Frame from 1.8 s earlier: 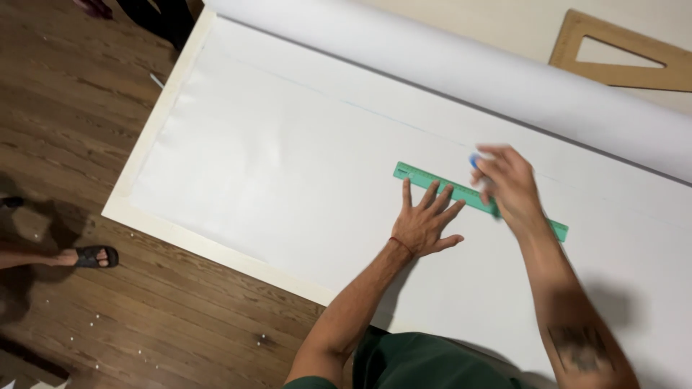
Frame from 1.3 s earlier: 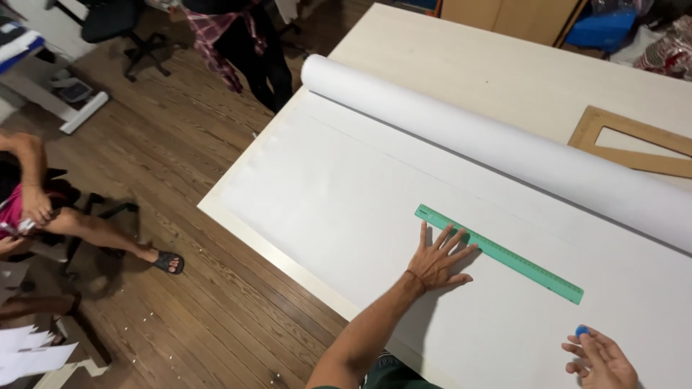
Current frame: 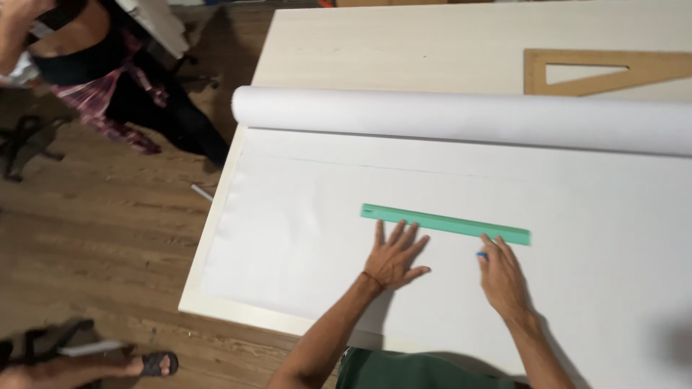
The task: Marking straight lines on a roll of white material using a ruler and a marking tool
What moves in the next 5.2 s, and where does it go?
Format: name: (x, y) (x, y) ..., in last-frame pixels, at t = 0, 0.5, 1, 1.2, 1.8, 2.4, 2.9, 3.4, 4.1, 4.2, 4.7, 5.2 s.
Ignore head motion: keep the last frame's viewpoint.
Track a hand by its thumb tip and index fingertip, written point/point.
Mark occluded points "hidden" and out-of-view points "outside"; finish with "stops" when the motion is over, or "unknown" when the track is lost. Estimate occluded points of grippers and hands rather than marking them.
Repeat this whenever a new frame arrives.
green plastic ruler: (446, 224) (385, 208) (379, 205) (376, 203) (375, 200) (374, 201) (372, 201) stops
blue tailor's chalk: (481, 254) (425, 234) (431, 230) (427, 227) (425, 226) (410, 202) (368, 193) hidden hidden hidden hidden hidden
left hand: (432, 269)/(429, 237) (372, 248)/(371, 219) (364, 237)/(361, 210) (362, 236)/(359, 209) stops
right hand: (479, 256)/(482, 251) (422, 235)/(425, 234) (426, 231)/(429, 229) (424, 228)/(427, 227) (422, 225)/(426, 224) (408, 205)/(412, 202) (371, 194)/(369, 190) (367, 194)/(369, 191) (361, 191)/(367, 188) (361, 194)/(366, 191) (365, 187)/(368, 185) (313, 185)/(318, 182)

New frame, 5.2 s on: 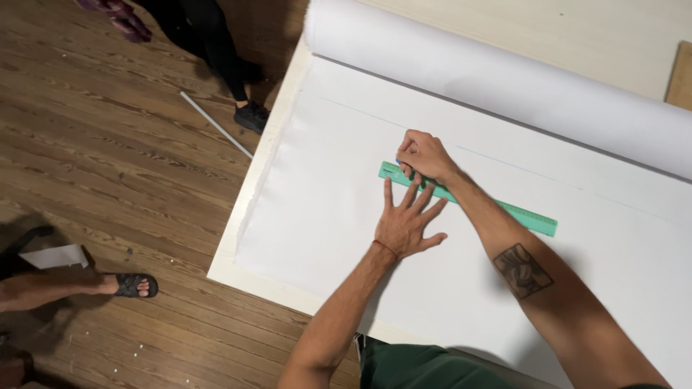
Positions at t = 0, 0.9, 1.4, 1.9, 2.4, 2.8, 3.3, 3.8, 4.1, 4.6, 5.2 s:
green plastic ruler: (467, 199) (463, 197) (463, 202) (461, 193) (398, 180) (372, 166) (369, 162) stops
blue tailor's chalk: hidden hidden hidden (532, 226) (444, 218) (406, 203) (403, 196) (397, 197) (396, 197) (397, 196) (390, 173)
left hand: (447, 235)/(446, 201) (445, 233)/(444, 200) (448, 237)/(450, 202) (399, 272)/(381, 244) (380, 225)/(374, 189) (339, 197)/(342, 164) (340, 193)/(339, 159) stops
right hand: (396, 158)/(400, 154) (390, 154)/(392, 150) (502, 122)/(508, 120) (535, 229)/(534, 219) (441, 220)/(445, 217) (402, 204)/(407, 202) (399, 198)/(405, 196) (393, 198)/(398, 196) (393, 197)/(399, 195) (393, 196)/(399, 195) (390, 176)/(397, 173)

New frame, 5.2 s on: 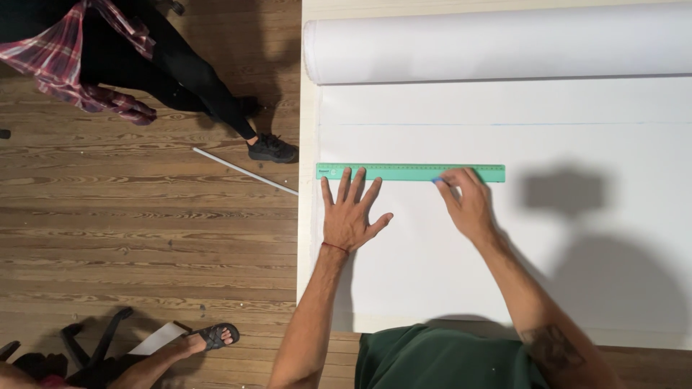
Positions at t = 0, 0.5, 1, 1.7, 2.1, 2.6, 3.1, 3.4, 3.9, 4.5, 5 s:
green plastic ruler: (410, 172) (406, 171) (403, 172) (403, 172) (403, 176) (467, 248) outside outside outside outside outside
blue tailor's chalk: (436, 180) (373, 156) (376, 157) (378, 156) (423, 162) (490, 272) outside outside outside outside outside
left hand: (393, 215)/(381, 179) (391, 212)/(379, 178) (391, 213)/(379, 178) (391, 213)/(379, 178) (389, 214)/(379, 182) (441, 294)/(433, 256) (657, 319)/(660, 288) outside outside outside outside
right hand: (437, 183)/(442, 178) (376, 160)/(372, 152) (380, 163)/(378, 156) (379, 165)/(379, 157) (424, 167)/(424, 152) (491, 278)/(486, 274) outside outside outside outside outside

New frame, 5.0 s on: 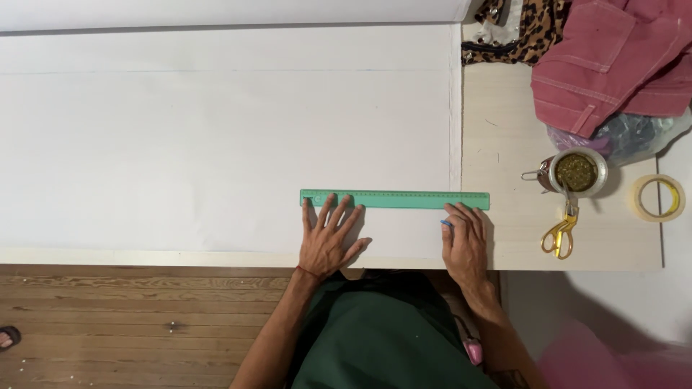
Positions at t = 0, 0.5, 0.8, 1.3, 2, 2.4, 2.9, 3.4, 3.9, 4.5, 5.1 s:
green plastic ruler: (395, 200) (399, 203) (399, 208) (401, 212) (398, 211) (397, 212) (390, 210) (384, 210) (383, 209) (382, 210) (369, 208)
blue tailor's chalk: (446, 223) (448, 222) (451, 222) (452, 223) (455, 221) (401, 197) (383, 198) (382, 199) (384, 197) (376, 183) (308, 198)
left hand: (367, 239)/(363, 208) (367, 243)/(364, 213) (365, 242)/(363, 218) (365, 243)/(365, 220) (365, 243)/(363, 220) (365, 242)/(363, 219) (366, 242)/(361, 218) (364, 242)/(359, 217) (364, 243)/(359, 216) (363, 243)/(359, 218) (353, 247)/(350, 220)
right hand: (442, 225)/(446, 221) (445, 223)/(449, 218) (447, 224)/(449, 217) (450, 226)/(452, 218) (452, 222)/(455, 218) (401, 200)/(401, 188) (385, 205)/(385, 199) (385, 204)/(384, 199) (385, 203)/(386, 197) (377, 187)/(378, 182) (309, 200)/(309, 194)

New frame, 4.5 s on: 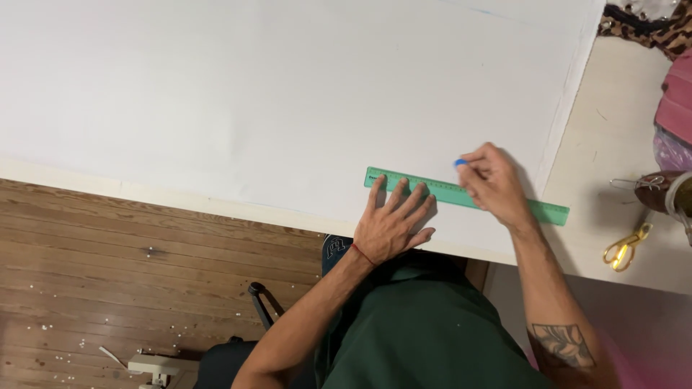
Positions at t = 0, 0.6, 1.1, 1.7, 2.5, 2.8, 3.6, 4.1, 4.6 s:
green plastic ruler: (466, 196) (460, 194) (455, 193) (454, 194) (463, 197) (471, 196) (382, 182) (330, 168) (317, 165)
blue tailor's chalk: (461, 162) (378, 163) (378, 159) (381, 157) (534, 192) (543, 219) (446, 218) (395, 208) (385, 212)
left hand: (435, 228)/(434, 198) (432, 233)/(429, 201) (428, 231)/(428, 195) (427, 233)/(427, 196) (436, 242)/(435, 200) (436, 240)/(435, 198) (338, 217)/(338, 182) (290, 203)/(288, 168) (278, 198)/(272, 164)
right hand: (462, 167)/(462, 161) (380, 167)/(379, 158) (380, 166)/(378, 159) (384, 163)/(382, 154) (531, 194)/(536, 189) (540, 221)/(546, 215) (442, 221)/(446, 215) (392, 212)/(396, 206) (381, 214)/(386, 207)

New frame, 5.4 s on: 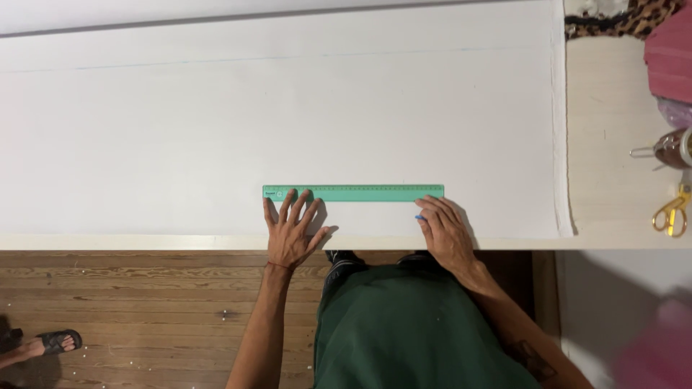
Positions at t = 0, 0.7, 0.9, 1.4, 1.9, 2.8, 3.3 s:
green plastic ruler: (354, 193) (344, 195) (342, 194) (337, 194) (336, 192) (334, 193) (344, 193)
blue tailor's chalk: (419, 217) (398, 194) (355, 174) (335, 178) (335, 176) (332, 169) (346, 150)
left hand: (330, 227)/(320, 200) (327, 230)/(319, 200) (325, 229)/(317, 200) (322, 228)/(316, 200) (322, 227)/(319, 198) (323, 227)/(316, 199) (323, 240)/(315, 202)
right hand: (417, 220)/(420, 215) (397, 200)/(401, 193) (353, 178)/(356, 165) (336, 184)/(334, 177) (335, 182)/(334, 176) (332, 173)/(333, 166) (344, 152)/(349, 143)

